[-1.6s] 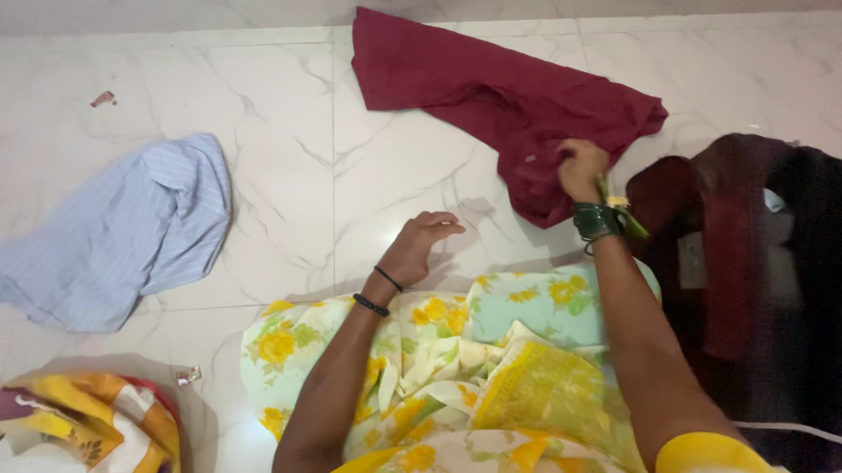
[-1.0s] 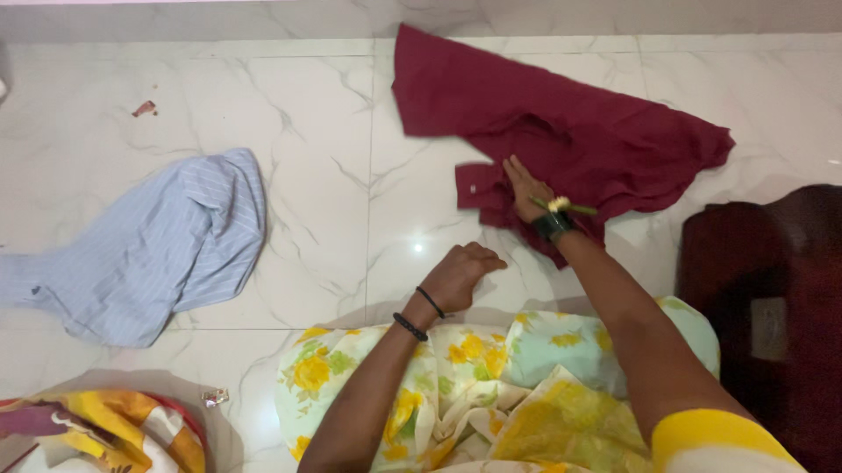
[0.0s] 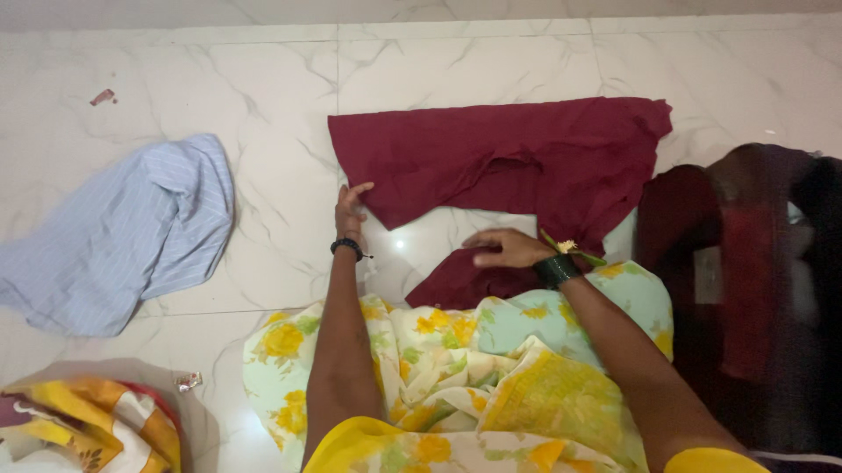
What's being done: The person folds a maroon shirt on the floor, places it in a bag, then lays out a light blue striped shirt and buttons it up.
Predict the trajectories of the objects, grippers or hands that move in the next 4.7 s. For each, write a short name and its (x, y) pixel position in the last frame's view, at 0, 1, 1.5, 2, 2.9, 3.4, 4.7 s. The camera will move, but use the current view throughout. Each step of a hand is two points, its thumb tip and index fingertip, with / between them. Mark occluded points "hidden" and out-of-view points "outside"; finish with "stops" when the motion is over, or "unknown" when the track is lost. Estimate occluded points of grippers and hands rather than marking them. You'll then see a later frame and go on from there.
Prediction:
maroon shirt: (526, 158) (523, 155) (517, 156) (511, 158) (438, 160) (453, 163) (466, 167)
left hand: (359, 200)/(370, 180) (364, 182)/(381, 175) (393, 178)/(410, 175) (396, 180)/(414, 175) (279, 179)/(278, 165) (371, 228)/(390, 202) (418, 261)/(442, 239)
right hand: (481, 258)/(473, 240) (459, 129)/(455, 129) (432, 186)/(427, 170) (444, 175)/(442, 169) (495, 203)/(493, 182) (551, 190)/(569, 176) (537, 199)/(521, 191)

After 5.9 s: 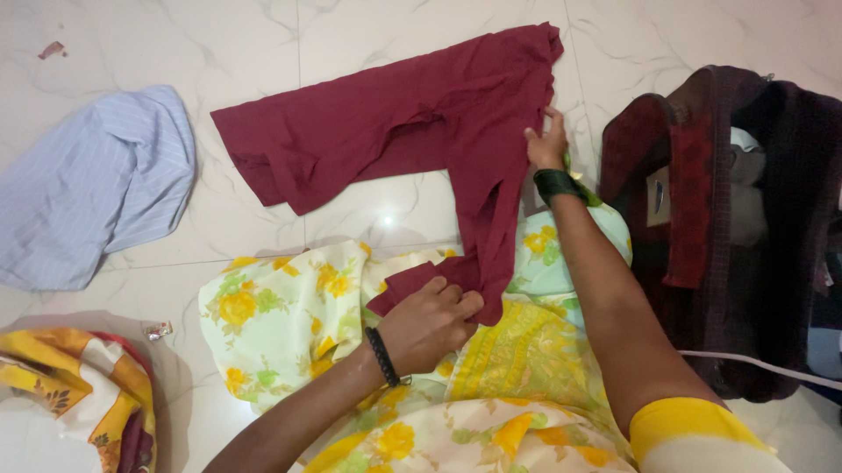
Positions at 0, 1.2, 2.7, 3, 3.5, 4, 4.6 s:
maroon shirt: (428, 116) (433, 119) (445, 122) (445, 121) (447, 127) (460, 138) (456, 135)
left hand: (454, 337)/(460, 334) (421, 348)/(440, 302) (437, 333)/(464, 310) (396, 302)/(448, 288) (395, 298)/(455, 247) (423, 404)/(457, 383) (407, 422)/(431, 398)
right hand: (524, 135)/(549, 111) (556, 158)/(544, 143) (490, 315)/(480, 300) (496, 244)/(489, 239) (505, 236)/(504, 208) (515, 254)/(515, 241) (510, 179)/(522, 173)

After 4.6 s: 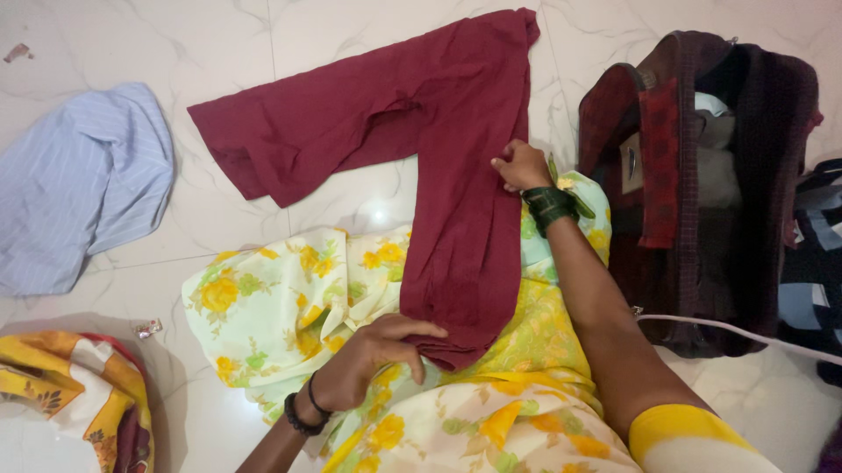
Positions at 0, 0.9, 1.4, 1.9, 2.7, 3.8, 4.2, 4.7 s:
left hand: (391, 396)/(417, 374) (435, 403)/(463, 350) (422, 379)/(461, 339) (463, 318)/(499, 307) (454, 320)/(474, 320) (453, 331)/(484, 322) (442, 365)/(499, 353) (391, 394)/(432, 385)
right hand: (494, 163)/(506, 156) (520, 140)/(519, 130) (497, 182)/(503, 173) (494, 176)/(488, 170) (486, 169)/(481, 164) (505, 160)/(503, 151) (511, 176)/(522, 169) (504, 172)/(516, 166)

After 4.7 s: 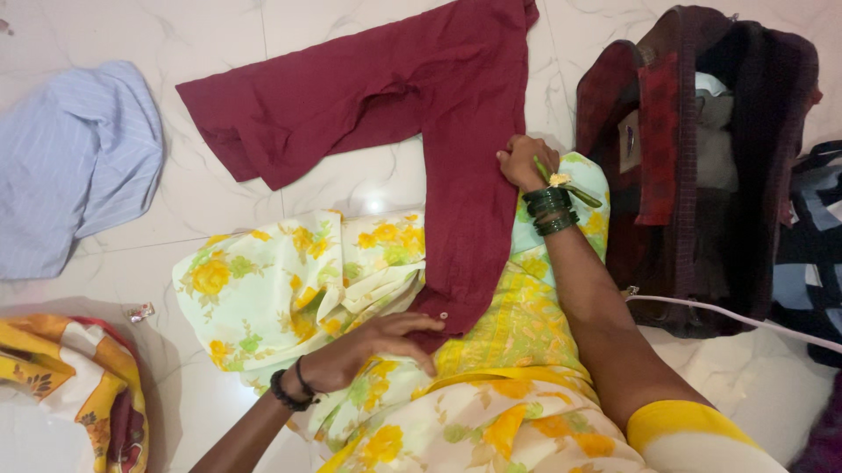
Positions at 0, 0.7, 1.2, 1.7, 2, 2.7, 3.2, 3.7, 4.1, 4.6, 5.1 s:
maroon shirt: (437, 102) (436, 101) (438, 100) (440, 102) (426, 96) (402, 104) (325, 118) (357, 110) (366, 118) (372, 109) (378, 108)
left hand: (378, 381)/(421, 371) (389, 346)/(433, 339) (387, 301)/(419, 320) (422, 318)/(455, 284) (339, 304)/(421, 234) (317, 352)/(350, 334) (69, 121)/(159, 105) (174, 111)/(194, 103) (196, 122)/(211, 117) (231, 145)/(246, 103) (268, 170)/(297, 125)
right hand: (498, 155)/(510, 149) (499, 152)/(510, 147) (497, 152)/(508, 146) (502, 151)/(510, 148) (522, 123)/(526, 122) (514, 123)/(504, 105) (515, 110)/(513, 100) (513, 85)/(522, 88) (525, 85)/(531, 67) (458, 119)/(457, 84) (526, 79)/(548, 59)

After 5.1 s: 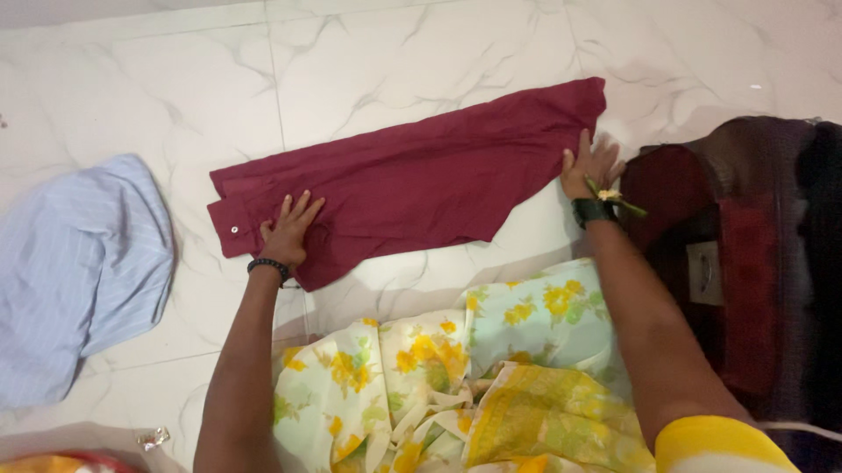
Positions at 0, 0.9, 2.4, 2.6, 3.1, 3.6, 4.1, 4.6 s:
maroon shirt: (408, 181) (391, 189) (405, 187) (403, 190) (373, 195) (377, 195) stops
left hand: (292, 251)/(322, 202) (263, 249)/(283, 196) (371, 259)/(403, 230) (363, 260)/(396, 233) (412, 259)/(440, 234) (419, 263)/(443, 241) stops
right hand: (562, 148)/(584, 126) (536, 149)/(563, 117) (557, 153)/(570, 147) (553, 157)/(555, 142) (517, 182)/(495, 150) (523, 137)/(531, 131) (464, 170)/(472, 133) (520, 174)/(548, 176)

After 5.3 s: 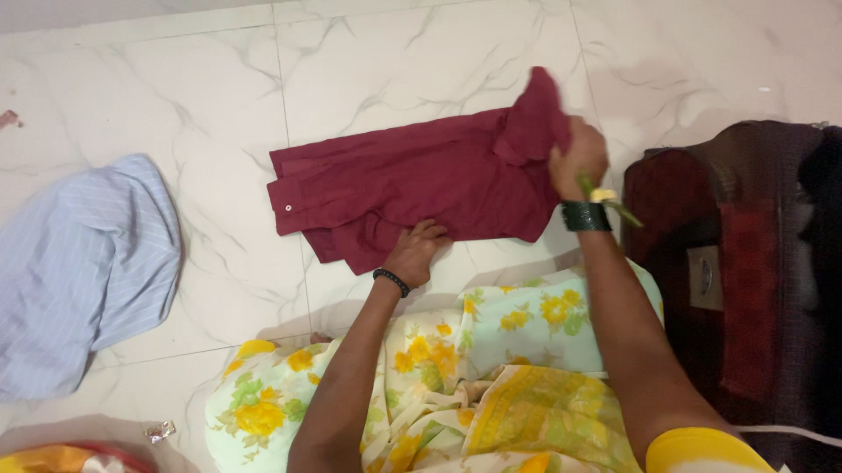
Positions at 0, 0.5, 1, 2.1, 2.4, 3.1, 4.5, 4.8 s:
maroon shirt: (424, 181) (406, 183) (405, 183) (433, 173) (442, 165) (429, 173) (443, 159) (432, 166)
left hand: (420, 263)/(448, 242) (422, 262)/(449, 241) (422, 260)/(448, 242) (417, 251)/(440, 226) (403, 248)/(430, 222) (408, 250)/(435, 227) (408, 245)/(430, 222) (399, 246)/(424, 232)
right hand: (554, 150)/(564, 124) (471, 188)/(472, 165) (467, 180)/(470, 136) (532, 164)/(552, 151) (533, 149)/(548, 134) (449, 180)/(454, 139) (447, 189)/(460, 153) (422, 212)/(420, 185)

